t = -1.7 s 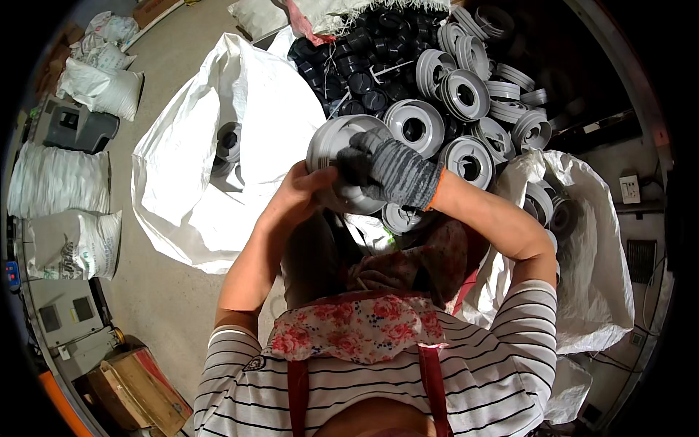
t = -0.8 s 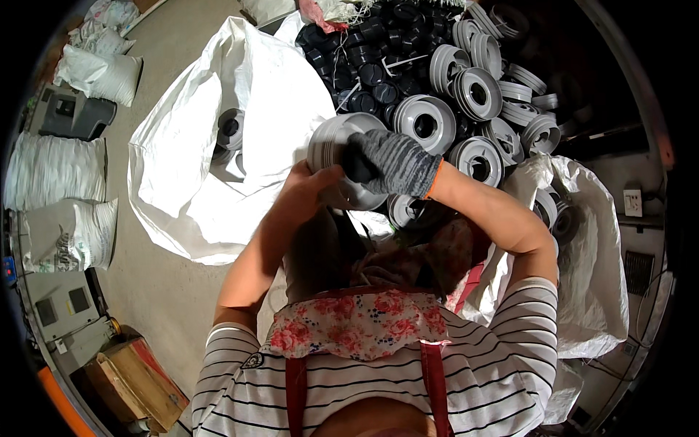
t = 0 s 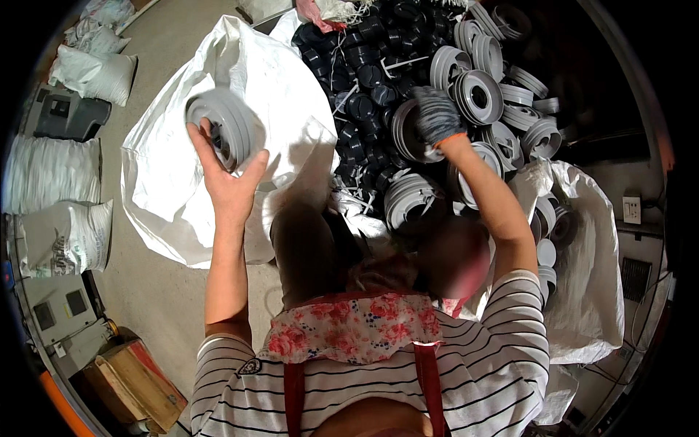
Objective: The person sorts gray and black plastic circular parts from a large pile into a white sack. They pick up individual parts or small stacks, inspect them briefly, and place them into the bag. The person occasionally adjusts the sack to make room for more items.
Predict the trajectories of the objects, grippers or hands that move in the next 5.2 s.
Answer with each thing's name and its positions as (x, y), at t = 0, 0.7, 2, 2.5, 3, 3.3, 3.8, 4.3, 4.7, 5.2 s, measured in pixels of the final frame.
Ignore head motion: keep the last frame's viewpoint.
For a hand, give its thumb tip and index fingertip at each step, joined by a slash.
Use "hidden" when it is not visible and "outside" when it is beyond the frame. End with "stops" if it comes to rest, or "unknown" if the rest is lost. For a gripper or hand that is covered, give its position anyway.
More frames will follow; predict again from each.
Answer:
gray plastic ring lid: (418, 131) (312, 134) (348, 164) (208, 125) (225, 129) (225, 129) hidden hidden hidden hidden
black plastic cap: hidden hidden (359, 165) (206, 129) hidden hidden hidden hidden hidden hidden
gray plastic ring lid: (414, 201) (414, 201) (414, 201) (414, 201) (414, 201) (407, 196) (397, 180) (383, 173) (387, 187) (379, 179)
gray plastic ring lid: hidden hidden hidden hidden hidden hidden (402, 201) (401, 177) (405, 193) (400, 180)
left hand: (263, 152)/(194, 125) (318, 148)/(321, 140) (350, 191)/(345, 175) (313, 155)/(263, 108) (381, 230)/(400, 213) (386, 233)/(402, 219) (383, 227)/(395, 187) (374, 173)/(375, 178) (369, 172)/(381, 185) (375, 183)/(380, 179)
right hand: (419, 104)/(415, 94) (348, 118)/(358, 90) (359, 173)/(375, 195) (415, 203)/(407, 171) (426, 179)/(424, 169) (417, 205)/(408, 171) (410, 155)/(417, 148) (397, 175)/(398, 178) (391, 192)/(403, 196) (399, 172)/(398, 184)

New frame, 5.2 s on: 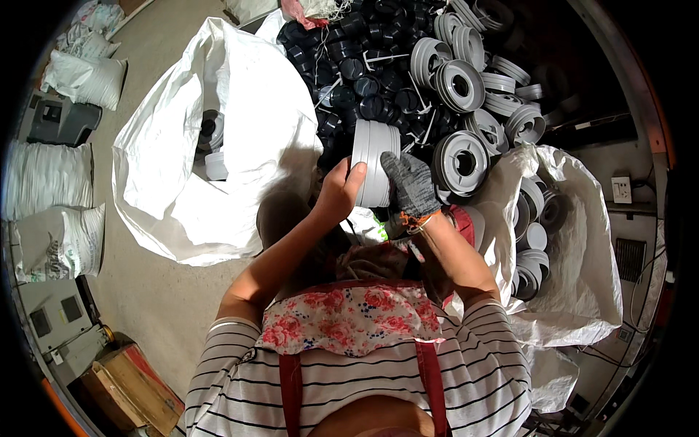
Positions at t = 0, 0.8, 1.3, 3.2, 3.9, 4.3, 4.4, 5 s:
gray plastic ring lid: (366, 163) (360, 162) (324, 157) (351, 164) (345, 162) (264, 128) (240, 114) (208, 141)
gray plastic ring lid: (387, 164) (384, 161) (389, 178) (397, 197) (397, 197) (397, 197) (397, 197) (353, 173)
left hand: (362, 166)/(367, 164) (367, 172)/(368, 168) (310, 142)/(325, 151) (354, 184)/(352, 174) (345, 183)/(343, 175) (291, 168)/(272, 144) (272, 147)/(220, 122) (338, 176)/(334, 154)
right hand: (385, 154)/(384, 167) (386, 151)/(390, 162) (382, 206)/(388, 199) (357, 186)/(374, 189) (353, 174)/(365, 173) (383, 179)/(382, 134) (400, 182)/(398, 144) (367, 122)/(382, 92)

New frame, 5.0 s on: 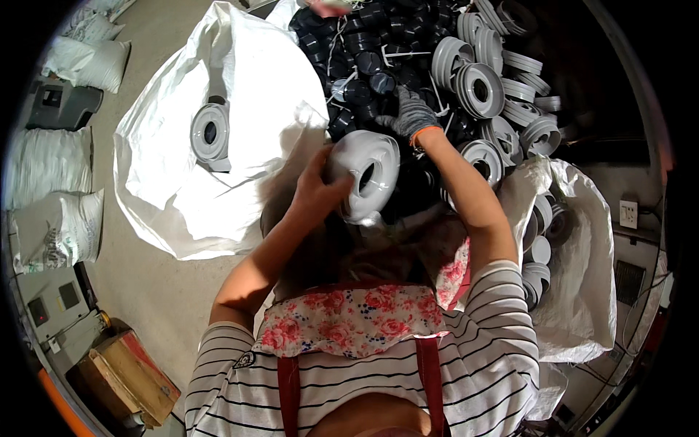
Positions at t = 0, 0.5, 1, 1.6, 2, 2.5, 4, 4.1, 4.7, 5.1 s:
gray plastic ring lid: (364, 177) (365, 179) (367, 182) (367, 195) (366, 192) (357, 174) (194, 115) stops
black plastic cap: hidden hidden (376, 179) (374, 197) (375, 196) (374, 171) (191, 119) stops
gray plastic ring lid: (477, 168) (477, 168) (477, 168) (477, 168) (477, 168) (477, 168) (365, 177) (353, 164) (362, 163) (363, 177)
black plastic cap: hidden hidden hidden hidden hidden hidden hidden hidden (372, 165) (373, 180)
left hand: (349, 184)/(346, 159) (377, 285)/(394, 263) (364, 207)/(371, 194) (358, 212)/(366, 204) (361, 209)/(366, 203) (368, 209)/(359, 201) (363, 191)/(345, 165) (358, 178)/(335, 159) (356, 182)/(361, 174) (363, 196)/(361, 189)
right hand: (380, 122)/(398, 92) (401, 137)/(415, 108) (381, 211)/(383, 160) (388, 224)/(365, 198) (380, 221)/(365, 182) (362, 194)/(371, 169) (396, 135)/(398, 119) (399, 140)/(398, 122) (376, 190)/(374, 143) (377, 207)/(371, 163)

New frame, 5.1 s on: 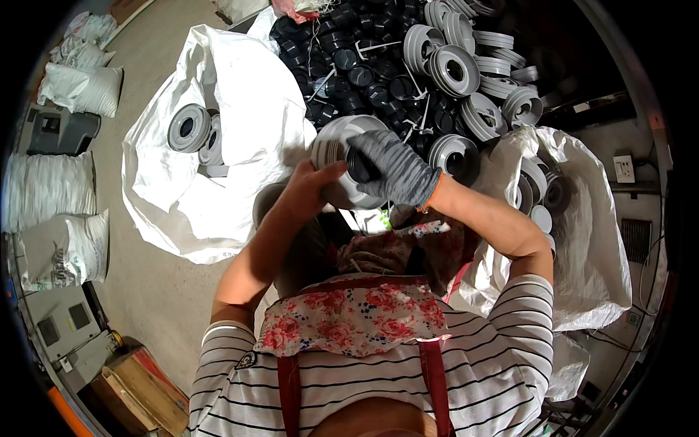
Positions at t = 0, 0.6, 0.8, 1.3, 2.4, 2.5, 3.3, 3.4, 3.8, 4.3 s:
gray plastic ring lid: (352, 162) (269, 114) (209, 129) (182, 141) stops
black plastic cap: (362, 163) (244, 134) (208, 127) (181, 139) (181, 139) (181, 139) (181, 139) (181, 139) hidden hidden
gray plastic ring lid: (453, 160) (453, 160) (457, 166) (368, 141) (356, 148) (355, 149) (328, 130) (297, 124) (200, 147) (200, 147)
black plastic cap: hidden hidden hidden hidden (361, 151) (361, 152) (348, 133) (325, 137) (197, 148) (197, 148)
gray plastic ring lid: (424, 50) (424, 50) (424, 50) (424, 50) (424, 50) (424, 50) (424, 50) (424, 50) (422, 47) (337, 104)
left hand: (347, 170)/(347, 166) (290, 149)/(251, 114) (302, 146)/(264, 108) (360, 148)/(361, 144) (348, 150)/(352, 153) (349, 154)/(352, 156) (335, 159)/(318, 140) (312, 156)/(290, 129) (301, 132)/(280, 108) (347, 129)/(332, 121)
right hand: (365, 183)/(353, 141) (411, 145)/(407, 143) (449, 152)/(444, 138) (387, 100)/(395, 95) (368, 160)/(354, 138) (368, 161)/(353, 140) (338, 144)/(347, 130) (338, 121)/(347, 117) (406, 59)/(418, 57) (380, 78)/(384, 62)

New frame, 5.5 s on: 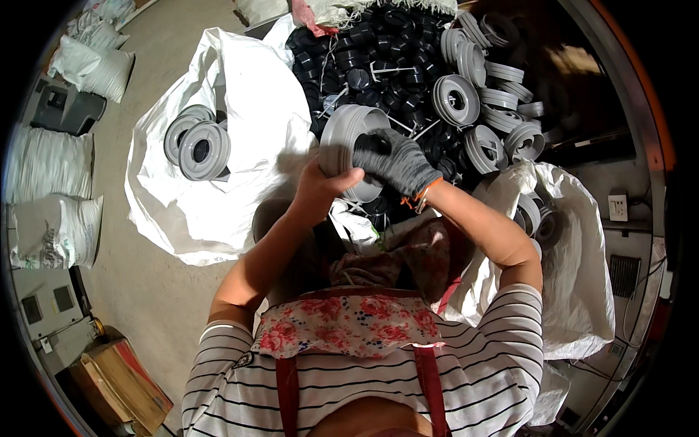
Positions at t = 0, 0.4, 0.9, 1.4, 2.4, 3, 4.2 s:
gray plastic ring lid: (355, 153) (331, 146) (221, 139) (213, 147) stops
black plastic cap: (370, 151) (350, 149) (219, 139) (212, 144) (212, 144) (212, 144) hidden
gray plastic ring lid: (455, 101) (455, 101) (462, 100) (347, 122) (348, 143) (334, 158) (226, 144)
black plastic cap: hidden hidden hidden hidden (361, 143) (350, 156) (226, 145)
left hand: (357, 169)/(350, 166) (345, 170)/(337, 156) (248, 143)/(217, 126) (343, 144)/(342, 133) (343, 163)/(342, 147) (341, 176)/(335, 155) (184, 181)/(178, 185)
right hand: (359, 157)/(364, 151) (342, 163)/(359, 149) (430, 100)/(455, 89) (377, 117)/(375, 103) (365, 165)/(356, 120) (341, 179)/(347, 139) (269, 125)/(272, 125)

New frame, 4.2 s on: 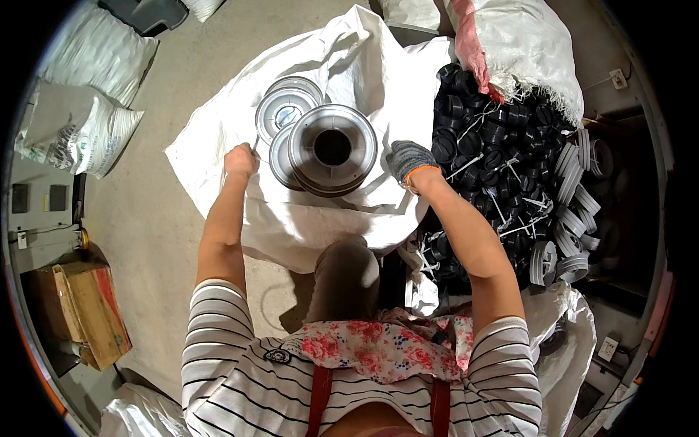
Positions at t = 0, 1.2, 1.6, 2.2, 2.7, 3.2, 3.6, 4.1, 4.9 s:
white woven sack: (309, 147) (291, 153) (319, 161) (348, 163) (345, 153) (369, 142) (366, 143) (362, 148) (355, 141)
gray plastic ring lid: hidden hidden hidden (562, 232) (548, 221) (525, 237) stops
gray plastic ring lid: hidden hidden (583, 282) (574, 268) (572, 243) (504, 235) stops
gray plastic ring lid: hidden hidden (571, 218) (571, 218) (569, 202) (537, 208) stops
stack of gray ring lids: hidden hidden hidden hidden hidden hidden (593, 234) (581, 220) (485, 288)
left hand: (254, 155)/(243, 154) (108, 91)/(102, 89) (192, 104)/(180, 97) (437, 179)/(408, 141) (444, 186)/(410, 166) (441, 187)/(414, 165) (430, 189)/(397, 167) (442, 187)/(411, 163) (437, 190)/(400, 172)
right hand: (391, 154)/(393, 154) (454, 129)/(456, 131) (464, 184)/(472, 180) (578, 244)/(576, 256) (542, 244)/(551, 234) (598, 219)/(599, 224) (587, 228)/(590, 232) (587, 243)/(593, 227) (568, 141)/(581, 145)

